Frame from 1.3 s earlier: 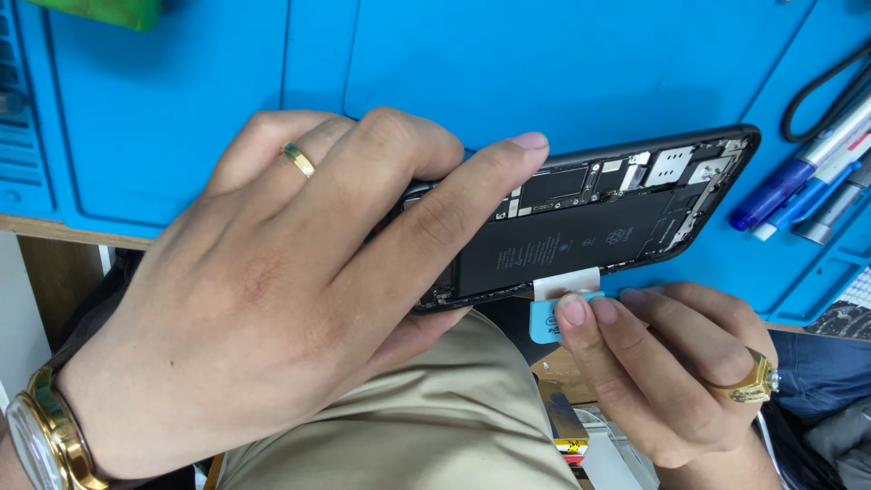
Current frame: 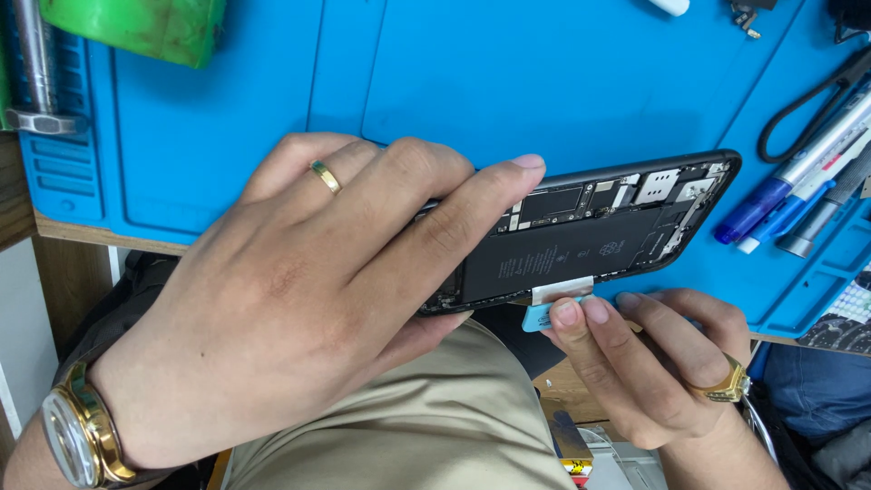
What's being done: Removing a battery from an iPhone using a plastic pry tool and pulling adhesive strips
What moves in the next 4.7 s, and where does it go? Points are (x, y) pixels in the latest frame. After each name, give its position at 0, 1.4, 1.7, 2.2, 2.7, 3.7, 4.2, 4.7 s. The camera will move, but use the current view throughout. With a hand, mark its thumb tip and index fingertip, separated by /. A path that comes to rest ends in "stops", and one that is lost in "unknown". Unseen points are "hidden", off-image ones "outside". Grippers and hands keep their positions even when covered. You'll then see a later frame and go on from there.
opened black iPhone: (551, 238) (541, 242) (541, 239) (557, 241) (553, 241) (566, 242) (582, 295) (573, 336)
black iPhone battery: (565, 259) (551, 259) (550, 258) (562, 264) (562, 259) (564, 263) (578, 318) (571, 353)
left hand: (450, 283)/(515, 170) (439, 306)/(504, 166) (433, 305)/(505, 165) (455, 286)/(516, 182) (455, 313)/(511, 164) (490, 299)/(520, 167) (521, 325)/(548, 218) (477, 362)/(553, 307)
right hand: (563, 327)/(562, 313) (554, 315)/(552, 311) (554, 317)/(550, 312) (564, 319)/(557, 315) (547, 315)/(550, 309) (548, 289)/(559, 311) unknown

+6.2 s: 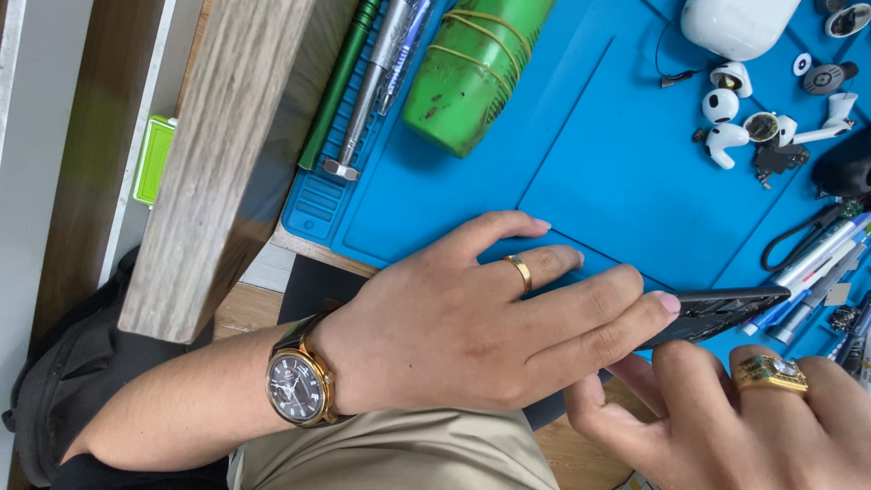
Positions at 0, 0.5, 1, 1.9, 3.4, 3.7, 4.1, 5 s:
opened black iPhone: (687, 320) (690, 311) (690, 309) (678, 304) (689, 289) (676, 304) (664, 361) (592, 474)
black iPhone battery: (687, 328) (688, 320) (690, 320) (678, 315) (692, 296) (675, 314) (670, 378) (603, 478)
left hand: (611, 340)/(669, 295) (610, 337)/(667, 293) (615, 332)/(671, 288) (603, 320)/(654, 278) (614, 334)/(655, 286) (595, 327)/(649, 276) (612, 417)/(638, 328) (582, 401)/(649, 406)
right hand: (592, 356)/(629, 358) (581, 361)/(690, 413) (583, 364)/(693, 408) (632, 382)/(578, 340) (625, 412)/(597, 372) (657, 489)/(677, 425) (632, 440)/(579, 371) (621, 489)/(576, 485)

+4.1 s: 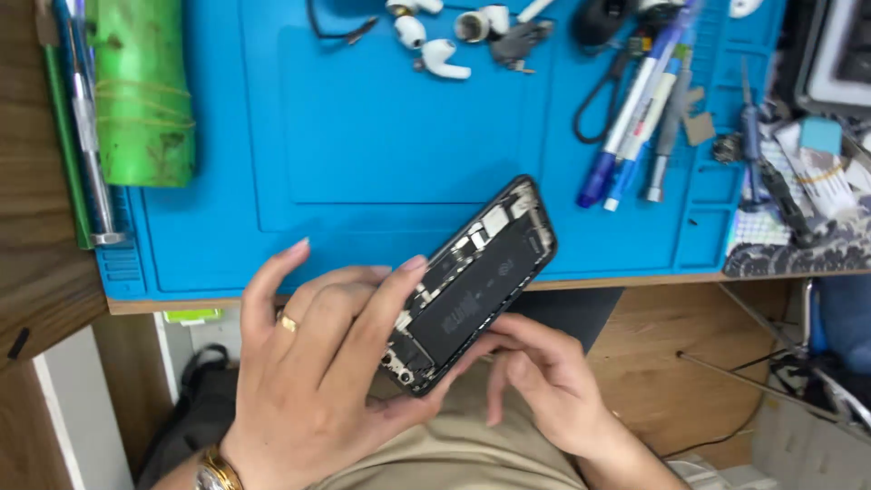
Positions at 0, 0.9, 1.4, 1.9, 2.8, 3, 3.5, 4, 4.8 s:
opened black iPhone: (465, 283) (465, 406) (427, 352) (431, 357) (436, 348) (436, 347) (433, 349) (430, 349) (430, 358)
light blue pry tool with metal blade: (819, 140) (819, 140) hidden hidden (530, 345) (530, 344) (525, 346) (505, 341) (515, 366)
black iPhone battery: (476, 295) (481, 406) (440, 356) (444, 362) (457, 354) (457, 353) (454, 355) (450, 353) (451, 365)
left hand: (449, 349)/(416, 266) (399, 345)/(519, 326) (346, 312)/(480, 285) (343, 326)/(494, 305) (341, 349)/(404, 300) (343, 345)/(424, 305) (342, 344)/(430, 302) (346, 364)/(449, 317) (340, 351)/(419, 304)
right hand: (520, 362)/(477, 319) (517, 410)/(499, 423) unknown

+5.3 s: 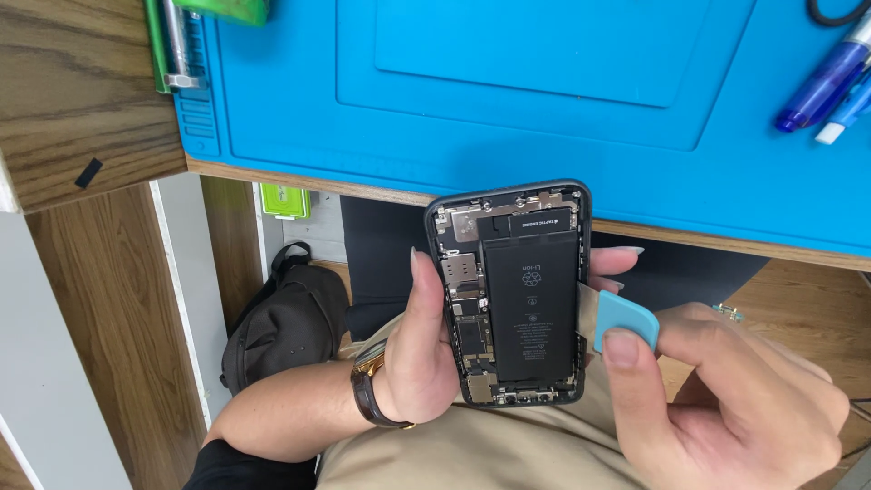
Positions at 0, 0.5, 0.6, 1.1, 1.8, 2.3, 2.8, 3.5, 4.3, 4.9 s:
opened black iPhone: (510, 297) (525, 311) (529, 316) (532, 312) (528, 306) (528, 310) (548, 280) (600, 262) (571, 279) (576, 277)
light blue pry tool with metal blade: (615, 321) (603, 321) (603, 323) (599, 328) (594, 325) (590, 327) (640, 293) (717, 293) (648, 320) (642, 322)
black iPhone battery: (532, 308) (536, 321) (540, 325) (543, 324) (539, 320) (539, 324) (568, 289) (633, 258) (590, 297) (594, 299)
left hand: (415, 257)/(508, 237) (450, 291)/(537, 265) (455, 296)/(551, 276) (464, 263)/(584, 311) (469, 307)/(466, 254) (463, 257)/(530, 243) (466, 235)/(471, 178) (482, 160)/(597, 119) (480, 225)/(497, 154) (491, 229)/(510, 162)
right hand: (620, 317)/(629, 352) (605, 336)/(609, 320) (603, 336)/(604, 274) (613, 334)/(618, 385) (607, 336)/(584, 364) (601, 335)/(579, 364) (657, 302)/(616, 338) (738, 304)/(694, 215) (657, 347)/(619, 364) (648, 341)/(635, 385)

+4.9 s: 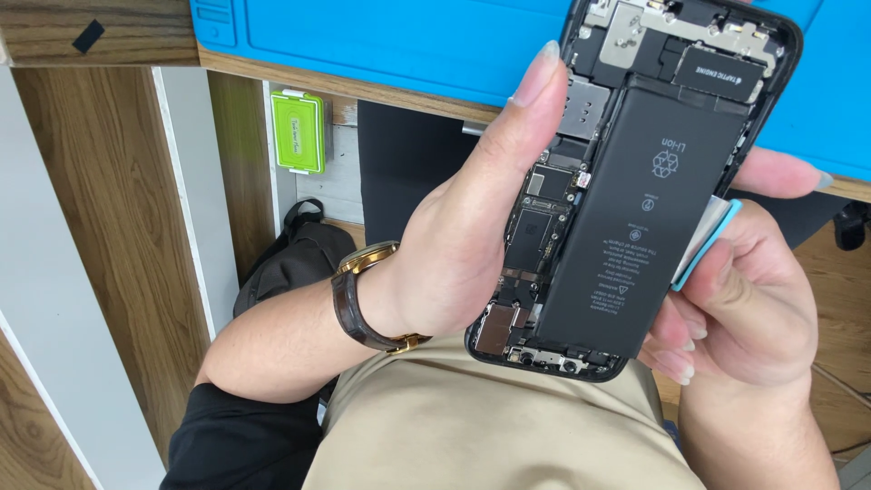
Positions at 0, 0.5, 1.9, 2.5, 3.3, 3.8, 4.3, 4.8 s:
black iPhone battery: (642, 222) (644, 223) (639, 226) (635, 229) (635, 231) (634, 234) (658, 238) (637, 216)
left hand: (531, 134)/(553, 65) (534, 130)/(556, 64) (529, 142)/(555, 72) (528, 130)/(551, 74) (521, 140)/(547, 77) (520, 140)/(545, 78) (537, 143)/(558, 79) (534, 146)/(557, 84)
right hand: (715, 258)/(683, 317) (709, 265)/(686, 325) (698, 260)/(672, 293) (692, 260)/(681, 295) (689, 264)/(706, 196) (683, 263)/(671, 161) (701, 267)/(691, 176) (687, 235)/(675, 252)

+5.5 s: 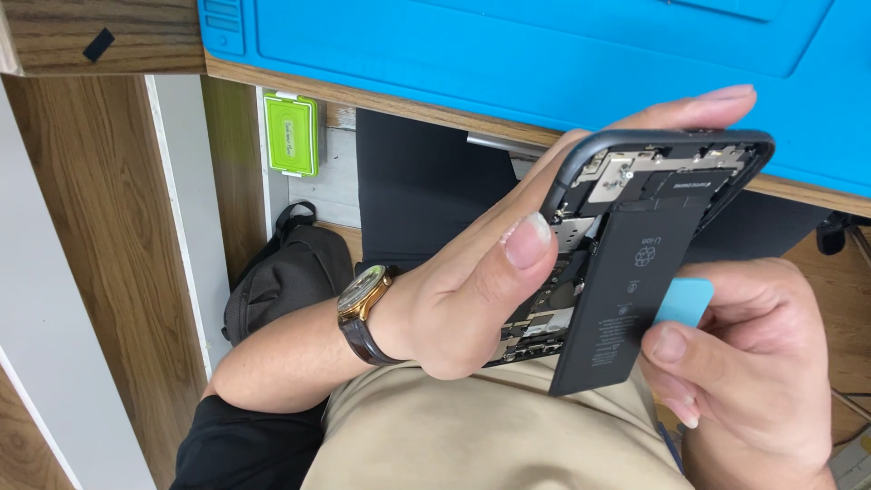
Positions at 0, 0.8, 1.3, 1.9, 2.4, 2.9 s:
opened black iPhone: (612, 259) (617, 262) (611, 232) (619, 240) (626, 252) (668, 284)
light blue pry tool with metal blade: (680, 304) (698, 325) hidden hidden hidden hidden
black iPhone battery: (629, 297) (638, 292) (626, 256) (650, 257) (646, 263) (712, 268)
left hand: (539, 232)/(696, 122) (540, 207)/(696, 110) (504, 187)/(584, 131) (538, 219)/(647, 66) (539, 191)/(672, 135) (648, 213)/(695, 46)
right hand: (652, 331)/(669, 361) (653, 317)/(676, 395) unknown

